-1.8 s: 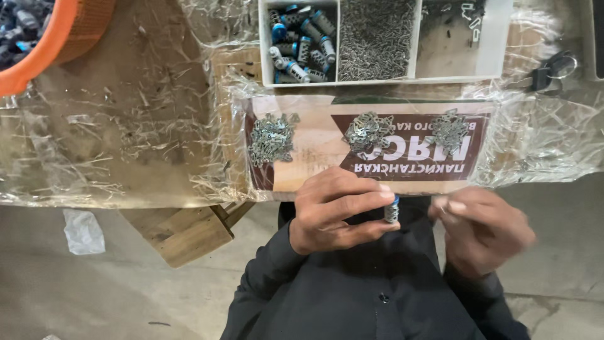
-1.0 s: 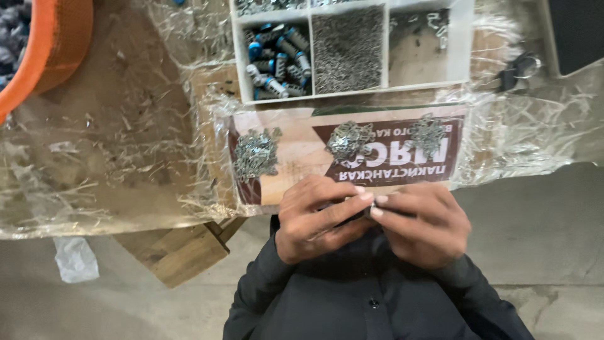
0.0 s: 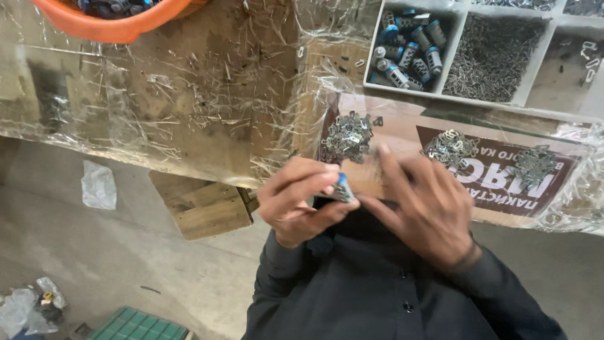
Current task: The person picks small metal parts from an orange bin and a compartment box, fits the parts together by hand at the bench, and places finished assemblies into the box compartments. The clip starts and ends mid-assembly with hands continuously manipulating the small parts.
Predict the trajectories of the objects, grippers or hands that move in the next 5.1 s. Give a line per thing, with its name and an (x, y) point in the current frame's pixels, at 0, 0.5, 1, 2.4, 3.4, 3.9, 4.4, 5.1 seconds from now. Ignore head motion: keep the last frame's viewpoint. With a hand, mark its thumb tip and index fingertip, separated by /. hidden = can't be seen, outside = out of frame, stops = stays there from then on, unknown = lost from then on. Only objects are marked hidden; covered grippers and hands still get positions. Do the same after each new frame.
grey lock cylinder with blue cap: (343, 188) (391, 208) (411, 218) (406, 219) (414, 218) (448, 215) (465, 194) (449, 198)
black-headed key with ring: outside outside outside outside outside outside outside (518, 217)
left hand: (352, 201)/(331, 173) (399, 220)/(388, 192) (413, 234)/(405, 202) (404, 231)/(399, 205) (414, 230)/(411, 203) (428, 218)/(452, 208) (455, 203)/(466, 184) (443, 207)/(452, 190)
right hand: (365, 199)/(385, 148) (436, 222)/(435, 215) (439, 210)/(440, 207) (418, 225)/(414, 214) (420, 224)/(431, 212) outside (571, 191)/(598, 183) (492, 203)/(511, 195)

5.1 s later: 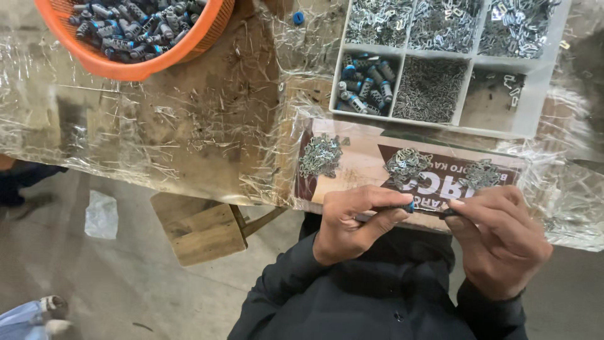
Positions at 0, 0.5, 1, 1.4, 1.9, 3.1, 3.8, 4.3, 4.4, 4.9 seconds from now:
grey lock cylinder with blue cap: (404, 207) (406, 210) (404, 235) hidden hidden hidden hidden hidden hidden hidden
grey lock cylinder with blue cap: hidden hidden hidden hidden hidden hidden (431, 134) (450, 63) (450, 46) (404, 38)
black-headed key with ring: (447, 213) (424, 212) (432, 241) hidden hidden hidden hidden hidden hidden hidden
left hand: (400, 215)/(405, 199) (402, 222)/(403, 206) (388, 229)/(373, 200) (367, 192)/(356, 172) (370, 182)/(364, 168) (368, 86)/(385, 67) (414, 164)/(432, 138) (442, 81)/(449, 40) (440, 69)/(450, 25) (419, 48)/(411, 5)
right hand: (445, 213)/(459, 204) (420, 215)/(429, 200) (432, 236)/(429, 223) (524, 159)/(509, 130) outside (542, 171)/(549, 170) (438, 149)/(446, 128) (441, 90)/(453, 81) (437, 69)/(450, 61) (426, 49)/(433, 38)

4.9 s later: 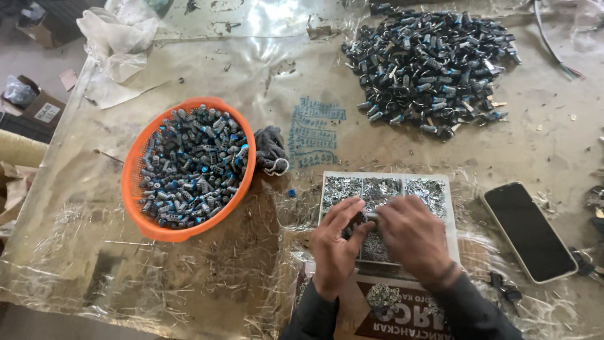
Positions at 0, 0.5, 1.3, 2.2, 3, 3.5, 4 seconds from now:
grey lock cylinder with blue cap: (360, 218) (361, 218) (377, 233) (379, 234) (376, 234) (381, 235) (383, 236)
left hand: (370, 223)/(359, 201) (367, 226)/(358, 202) (382, 244)/(370, 222) (381, 243)/(374, 226) (381, 242)/(376, 222) (383, 242)/(379, 224) (382, 243)/(381, 224)
right hand: (377, 221)/(379, 213) (381, 220)/(385, 217) (389, 233)/(387, 229) (389, 234)/(387, 231) (386, 236)/(388, 231) (391, 234)/(390, 233) (394, 237)/(396, 236)

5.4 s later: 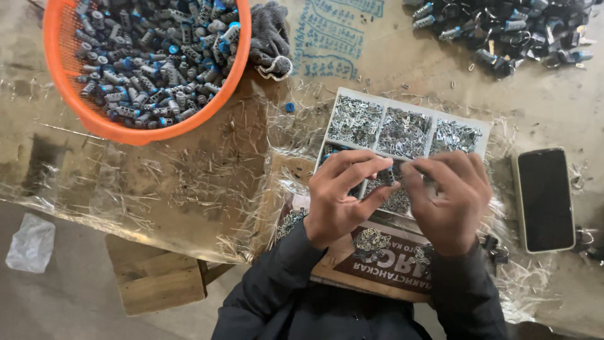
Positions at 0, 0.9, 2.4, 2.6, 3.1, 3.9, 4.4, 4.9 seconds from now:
grey lock cylinder with blue cap: (387, 176) (397, 179) stops
left hand: (392, 186)/(385, 161) (395, 190)/(394, 166) stops
right hand: (409, 170)/(414, 168) (413, 181)/(413, 174) (409, 178)/(409, 176) (403, 180)/(410, 175) (413, 178)/(409, 181) (416, 177)/(413, 183) (408, 176)/(411, 166) (419, 178)/(420, 166)

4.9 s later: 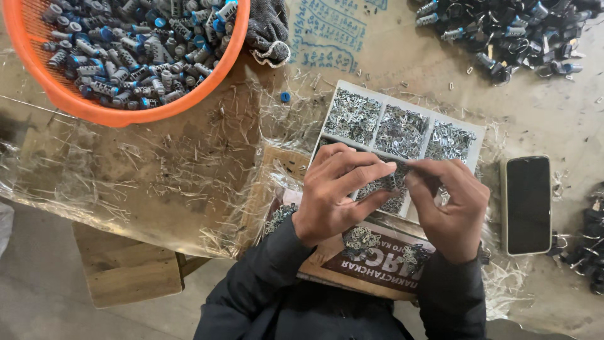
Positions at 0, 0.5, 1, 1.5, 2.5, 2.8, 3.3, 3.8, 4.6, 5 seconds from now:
right hand: (412, 179)/(414, 166) (392, 181)/(394, 170) (386, 181)/(390, 173) (406, 178)/(405, 183) (406, 169)/(409, 167) (405, 182)/(401, 183) (401, 181)/(404, 179) (395, 194)/(398, 185) (400, 190)/(398, 182) (403, 177)/(406, 165)

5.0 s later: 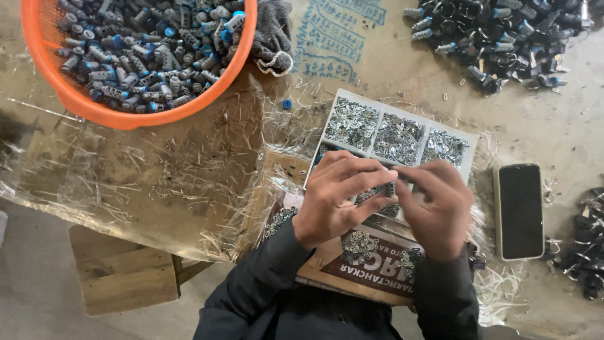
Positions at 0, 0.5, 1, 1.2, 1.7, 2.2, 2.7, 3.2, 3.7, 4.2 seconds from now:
grey lock cylinder with blue cap: (390, 189) (387, 200) (379, 245) (396, 333) (296, 282) (316, 302) (352, 331) (354, 326) (356, 325) (344, 312)
left hand: (388, 198)/(391, 173) (386, 213)/(392, 186) (383, 267)/(384, 238) (387, 328)/(402, 327) (305, 301)/(293, 269) (320, 317)/(316, 288) outside/(358, 316) (351, 336)/(359, 312) (348, 329)/(363, 313) (343, 326)/(347, 300)
right hand: (401, 182)/(403, 171) (394, 209)/(389, 176) (378, 326)/(381, 298) outside/(396, 304) (337, 311)/(353, 291) (352, 311)/(355, 289) outside (359, 327)/(370, 325) (358, 325)/(366, 308) (353, 297)/(373, 272)

